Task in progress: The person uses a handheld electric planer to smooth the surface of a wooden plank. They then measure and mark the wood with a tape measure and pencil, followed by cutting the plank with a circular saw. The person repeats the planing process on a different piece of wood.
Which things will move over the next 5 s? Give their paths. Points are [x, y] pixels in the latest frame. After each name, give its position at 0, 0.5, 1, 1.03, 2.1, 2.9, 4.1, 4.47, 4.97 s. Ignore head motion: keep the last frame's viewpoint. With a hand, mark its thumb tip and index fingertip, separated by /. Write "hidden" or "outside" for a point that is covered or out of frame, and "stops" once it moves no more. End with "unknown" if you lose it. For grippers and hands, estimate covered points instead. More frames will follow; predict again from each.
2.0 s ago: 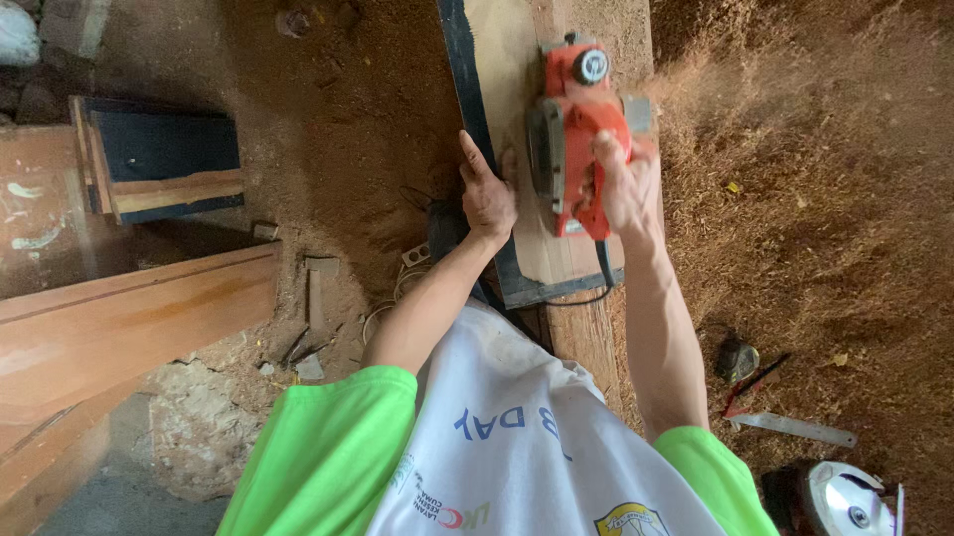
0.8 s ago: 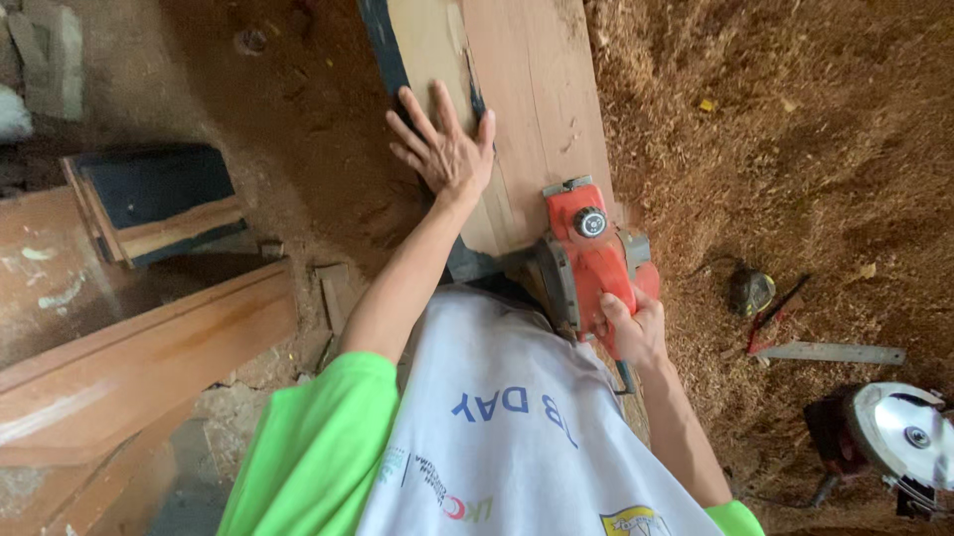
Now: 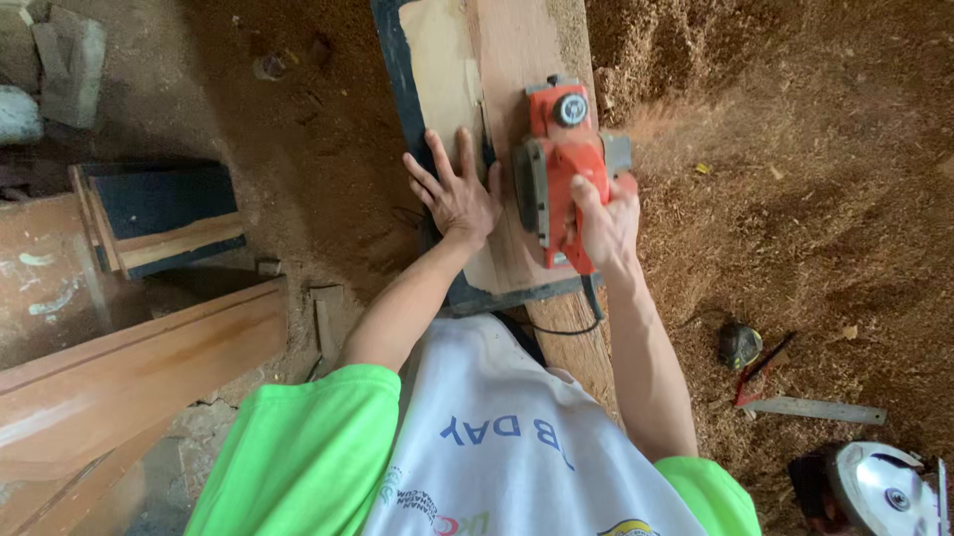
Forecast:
red electric planer: [568, 176] [553, 45] [557, 34] [557, 33] [667, 377] [640, 363] [567, 255] [561, 187] [543, 138]
wooden plank with dark paint: [492, 134] [493, 130] [500, 131] [500, 130] [514, 175] [532, 202] [525, 164] [514, 172] [524, 196]
left hand: [498, 168]/[461, 129] [499, 167]/[463, 131] [500, 168]/[465, 132] [500, 166]/[465, 129] [539, 261]/[542, 221] [478, 240]/[439, 252] [491, 178]/[439, 176] stops
right hand: [579, 180]/[568, 185] [570, 9]/[555, 41] unknown

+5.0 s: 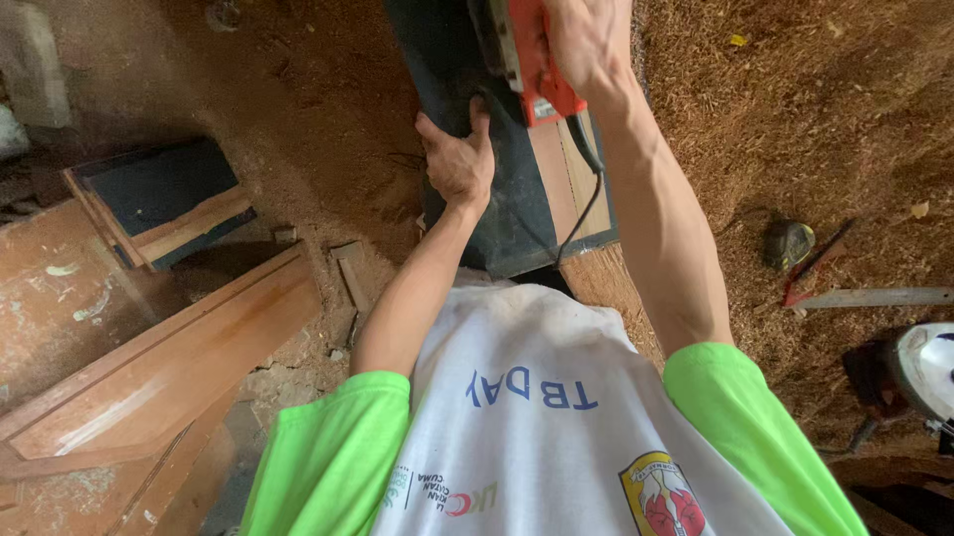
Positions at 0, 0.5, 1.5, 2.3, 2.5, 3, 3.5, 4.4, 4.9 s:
red electric planer: [529, 45] outside [664, 231] [639, 40] outside [639, 105] [645, 259] outside [574, 20]
wooden plank with dark paint: [522, 119] [513, 93] [533, 117] [526, 84] [525, 79] [526, 99] [538, 94] [516, 72] [528, 88]
left hand: [483, 105]/[420, 112] [483, 109]/[423, 116] [527, 126]/[465, 82] [536, 134]/[473, 88] [532, 133]/[473, 90] [533, 131]/[473, 87] [532, 128]/[473, 85] [535, 131]/[486, 90] [478, 138]/[431, 127]
right hand: outside/[542, 13] outside [653, 277]/[658, 254] [643, 59]/[633, 42] outside [651, 114]/[633, 112] [658, 295]/[648, 289] outside outside

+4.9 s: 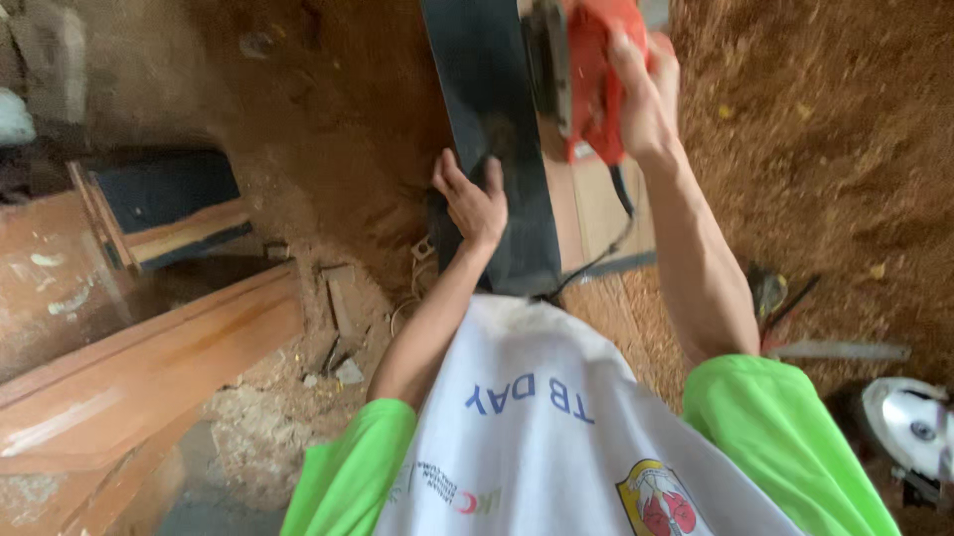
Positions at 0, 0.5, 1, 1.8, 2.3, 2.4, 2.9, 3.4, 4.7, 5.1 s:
red electric planer: [590, 71] [599, 317] [580, 255] [520, 89] [532, 148] [534, 161] [558, 323] [536, 295] [477, 138] [454, 77]
wooden plank with dark paint: [540, 127] [567, 166] [566, 157] [558, 157] [548, 163] [557, 159] [573, 187] [569, 172] [570, 143] [560, 118]
left hand: [491, 164]/[447, 152] [473, 172]/[474, 161] [474, 168]/[479, 162] [484, 179]/[487, 172] [481, 192]/[494, 193] [469, 205]/[493, 204] [436, 242]/[505, 240] [456, 237]/[503, 240] [530, 254]/[495, 238] [528, 257]/[510, 246]
right hand: [622, 46]/[605, 52] [619, 352]/[604, 342] [593, 279]/[585, 277] [555, 13]/[528, 47] unknown

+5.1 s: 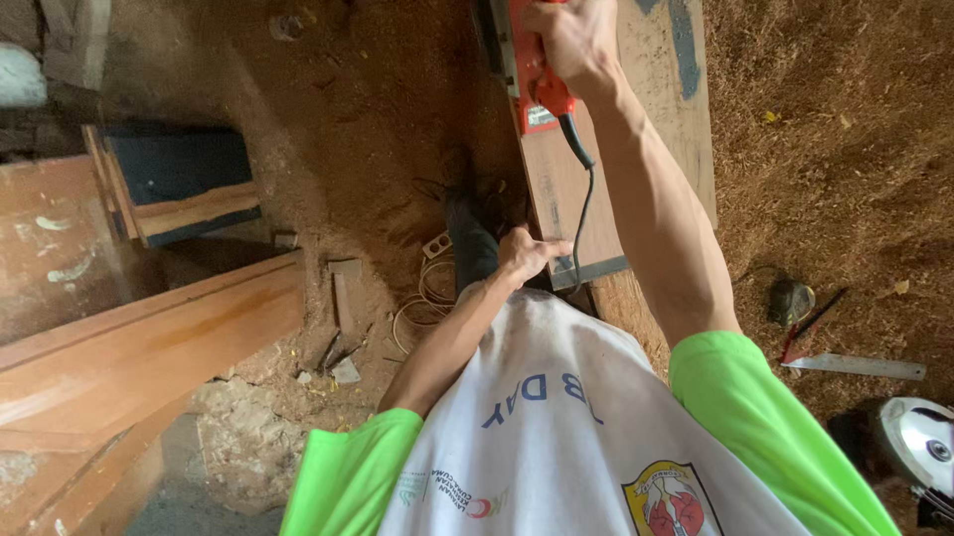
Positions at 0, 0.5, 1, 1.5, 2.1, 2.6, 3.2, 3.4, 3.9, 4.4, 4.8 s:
red electric planer: [529, 52] [579, 32] [817, 293] [764, 303] [789, 322] [789, 272] [779, 281] stops
wooden plank with dark paint: [611, 112] [587, 111] [571, 123] [598, 119] [530, 153] [544, 137] [543, 93] [547, 68] [523, 46] [538, 140] [543, 137]
try square with red handle: [842, 363] [842, 363] [842, 363] [842, 363] [842, 363] [842, 363] [842, 363] [842, 363] [842, 363] [847, 380] [714, 249]
black pencil: [821, 311] [821, 311] [821, 311] [821, 311] [821, 311] [821, 311] [821, 311] [821, 311] [821, 311] [850, 323] [828, 298]
left hand: [569, 249]/[546, 240] [565, 242]/[556, 235] [563, 213]/[548, 200] [582, 245]/[595, 205] [469, 231]/[519, 219] [465, 223]/[500, 185] [424, 137]/[484, 106] [417, 84]/[484, 54] [517, 128]/[502, 124] [545, 227]/[514, 211] [539, 216]/[514, 211]
right hand: [535, 14]/[530, 30] [591, 37]/[594, 25] [819, 288]/[823, 279] [777, 292]/[782, 288] [804, 326]/[806, 315] [792, 270]/[807, 261] [617, 220]/[658, 222] [589, 225]/[630, 224] [797, 334]/[813, 335] [837, 317]/[870, 317] [774, 293]/[783, 281]

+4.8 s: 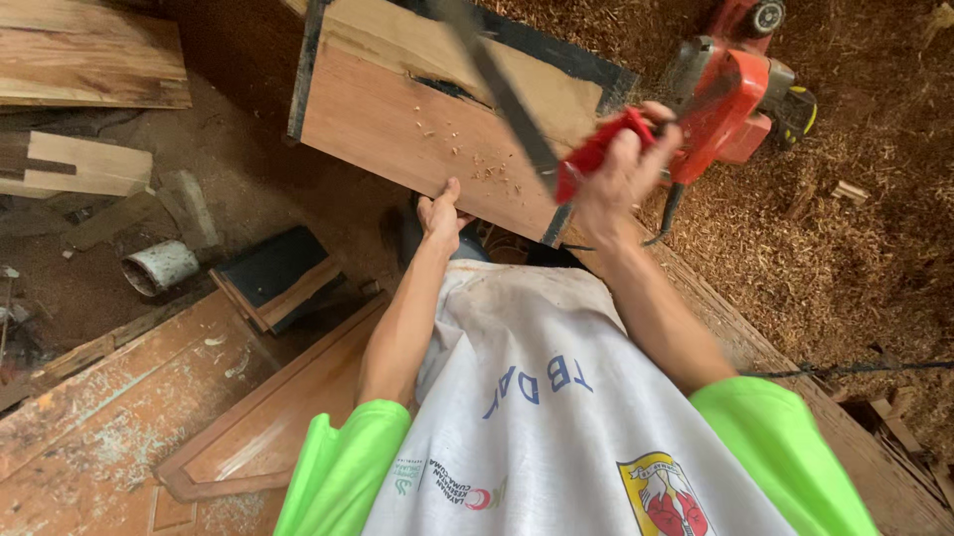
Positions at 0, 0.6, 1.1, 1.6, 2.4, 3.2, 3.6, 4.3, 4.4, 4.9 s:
wooden plank with dark paint: [455, 104] [468, 89] [443, 85] [457, 82] stops
try square with red handle: [529, 134] [435, 78] [411, 58] [474, 143] [510, 200] [514, 208] [523, 201] stops
black pencil: [689, 110] [530, 138] [432, 106] [490, 228] [523, 259] [518, 258] [519, 255] [518, 258] [518, 257] [535, 265]
left hand: [455, 179]/[444, 184] [412, 157]/[403, 169] [386, 154]/[399, 120] [444, 221]/[459, 183] [457, 218]/[495, 185] [457, 227]/[505, 212] [456, 227]/[503, 213] [503, 196]/[541, 144] [516, 185]/[553, 122] [516, 181]/[570, 102]
right hand: [630, 139]/[638, 120] [513, 145]/[525, 149] [429, 139]/[445, 143] [458, 209]/[465, 234] [486, 242]/[488, 260] [486, 234]/[485, 253] [486, 233]/[485, 251] [486, 234]/[485, 253] [486, 234]/[485, 253] [514, 253]/[502, 254]

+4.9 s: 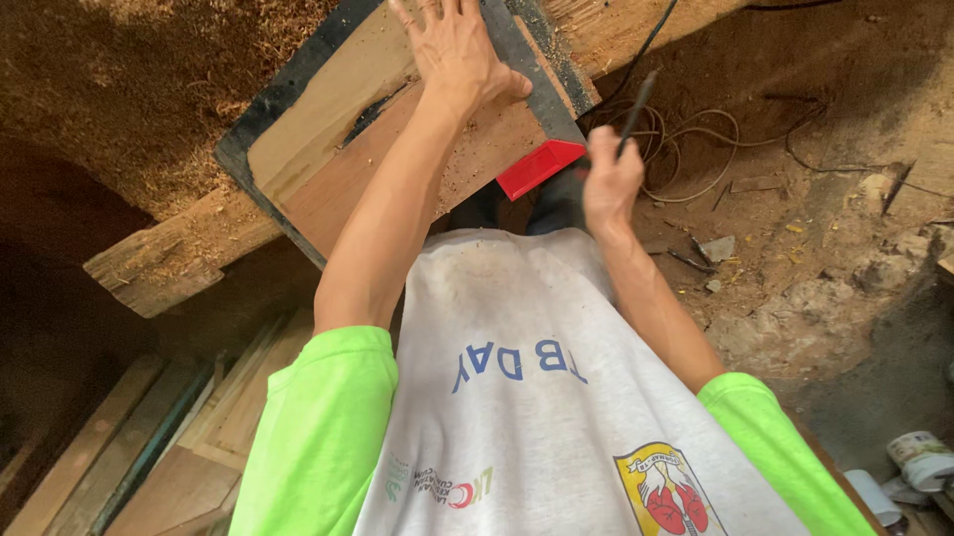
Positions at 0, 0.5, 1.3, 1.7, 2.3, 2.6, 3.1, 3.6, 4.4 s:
black pencil: [635, 113] [622, 32] outside outside [582, 67] [633, 105] outside outside hidden
right hand: [604, 133]/[597, 148] [610, 67]/[626, 18] outside outside [563, 64]/[558, 57] [607, 99]/[599, 92] outside outside [569, 146]/[571, 139]

